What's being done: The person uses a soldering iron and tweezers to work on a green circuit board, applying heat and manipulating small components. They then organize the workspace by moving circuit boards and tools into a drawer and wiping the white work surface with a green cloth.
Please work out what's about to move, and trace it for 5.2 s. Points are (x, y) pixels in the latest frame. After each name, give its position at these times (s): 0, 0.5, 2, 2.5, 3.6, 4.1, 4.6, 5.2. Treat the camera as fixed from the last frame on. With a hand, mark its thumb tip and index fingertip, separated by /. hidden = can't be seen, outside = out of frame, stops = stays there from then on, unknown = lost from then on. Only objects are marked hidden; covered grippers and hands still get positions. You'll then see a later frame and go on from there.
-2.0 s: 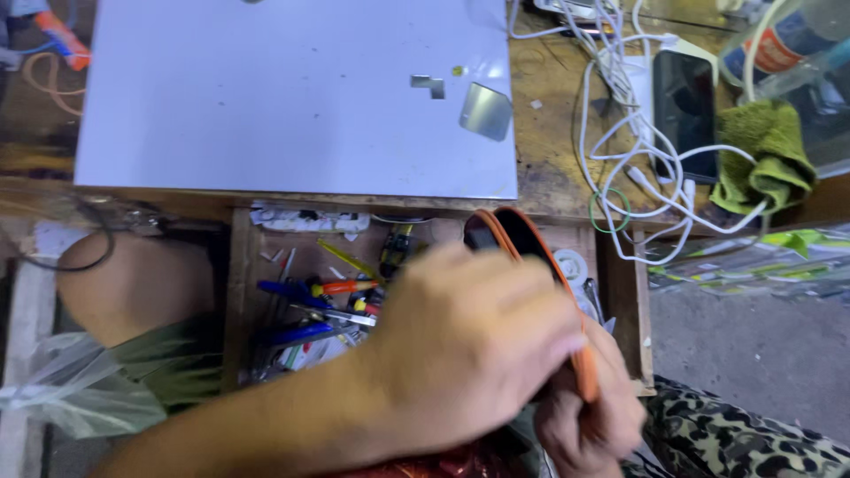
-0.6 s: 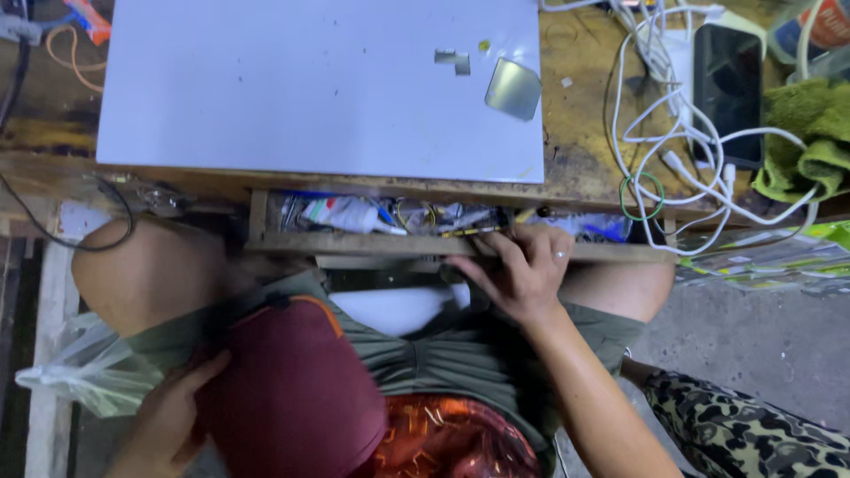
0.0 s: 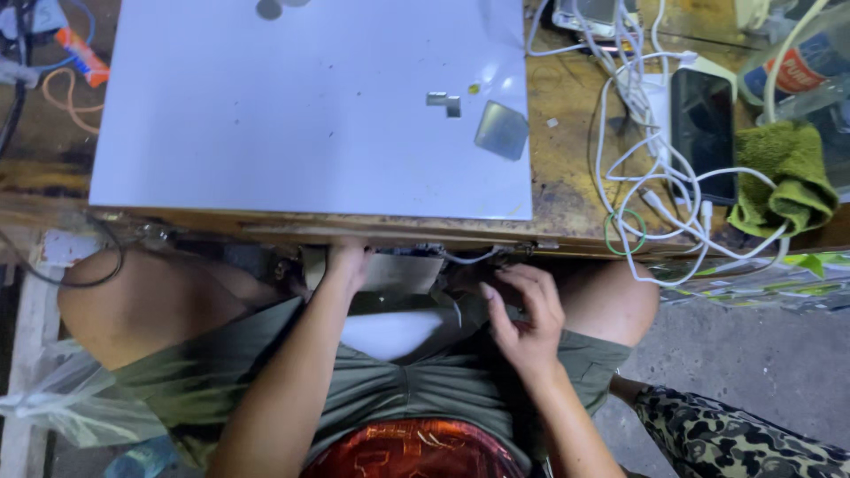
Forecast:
stack of disassembled phone parts: (587, 13) (587, 13) (639, 25) (705, 4) (442, 149) (359, 132) (275, 110) (289, 134)
left hand: (363, 236)/(354, 232) (442, 311)/(441, 291) (404, 282)/(400, 260) (416, 283)/(413, 269) (384, 38)/(382, 46) (323, 104)/(340, 109) (229, 105)/(274, 127) (251, 149)/(268, 163)
right hand: (489, 291)/(504, 277) (742, 74)/(755, 64) (658, 23)/(655, 34) (722, 6)/(702, 15) (485, 148)/(458, 129) (396, 174)/(383, 65) (321, 190)/(282, 40) (329, 194)/(259, 63)

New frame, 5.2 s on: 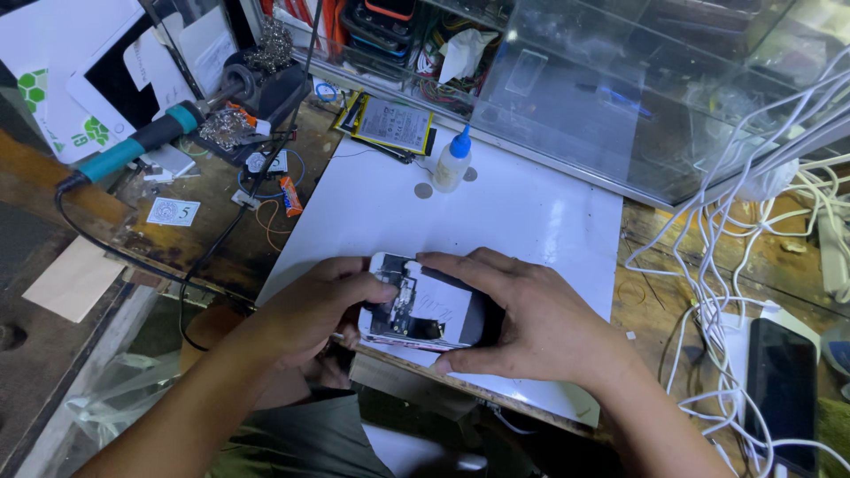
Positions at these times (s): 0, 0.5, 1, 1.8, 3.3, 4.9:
stack of disassembled phone parts: (428, 305) (365, 155) (419, 59) hidden (450, 60) hidden
square metal plate: (583, 326) (583, 326) (583, 326) (583, 326) (583, 326) (431, 454)
left hand: (383, 287)/(389, 296) (278, 180)/(298, 188) (387, 76)/(395, 88) (469, 42)/(477, 47) (397, 176)/(387, 136) (413, 456)/(415, 448)
right hand: (446, 370)/(426, 252) (571, 367)/(618, 285) (585, 365)/(622, 333) (576, 350)/(614, 319) (565, 355)/(616, 318) outside/(525, 468)

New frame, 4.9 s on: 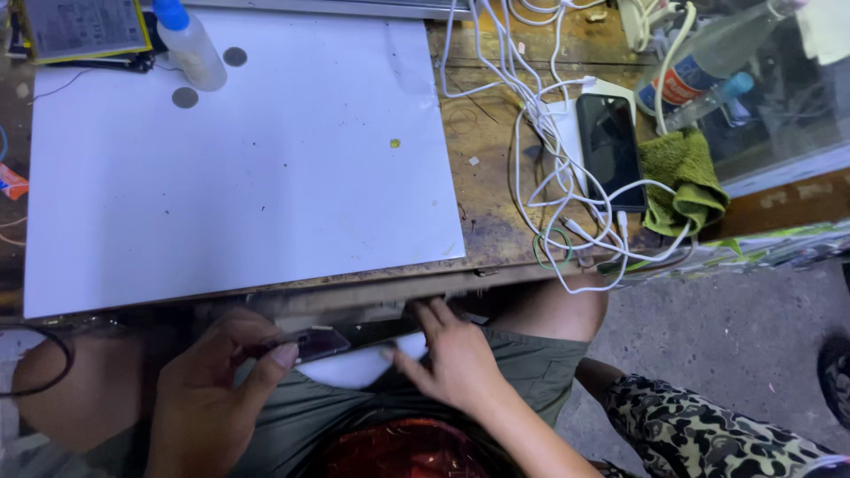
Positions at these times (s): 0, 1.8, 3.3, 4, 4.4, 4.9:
wooden tool drawer: (398, 295) (408, 366) stops
square metal plate: (312, 345) (310, 381) stops
green cloth: (681, 182) hidden (329, 137) (297, 257) (304, 86) (462, 143)
tangle of white cables: (564, 166) (564, 166) (564, 166) (511, 140) (529, 140) (532, 136)
left hand: (287, 355)/(285, 348) (315, 427)/(289, 375) (376, 152)/(355, 100) (316, 269)/(330, 232) (330, 85)/(320, 42) (459, 150)/(463, 129)

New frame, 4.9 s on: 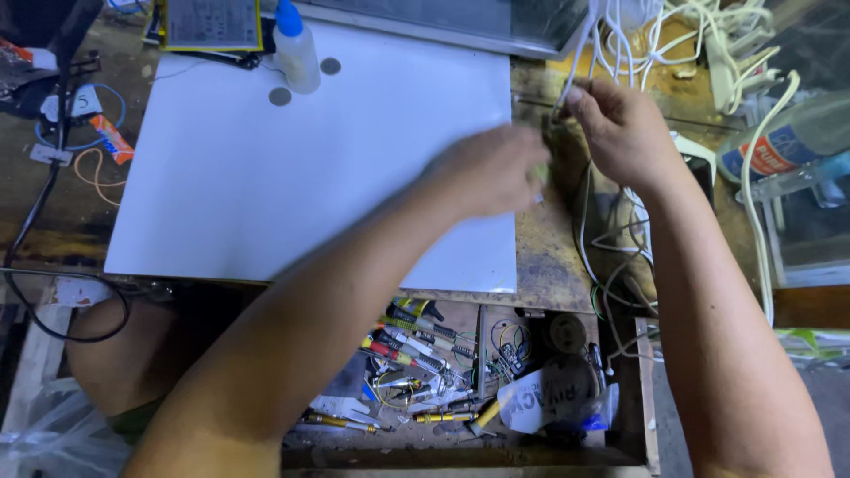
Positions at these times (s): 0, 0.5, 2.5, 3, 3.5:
green cloth: (531, 173) (469, 344) hidden hidden hidden
tangle of white cables: (614, 179) (593, 206) (612, 177) stops
left hand: (531, 181)/(538, 161) (429, 373)/(475, 341) unknown
right hand: (571, 96)/(568, 96) (568, 159)/(562, 143) (558, 230)/(535, 226) (539, 233)/(523, 236) (531, 248)/(530, 243)

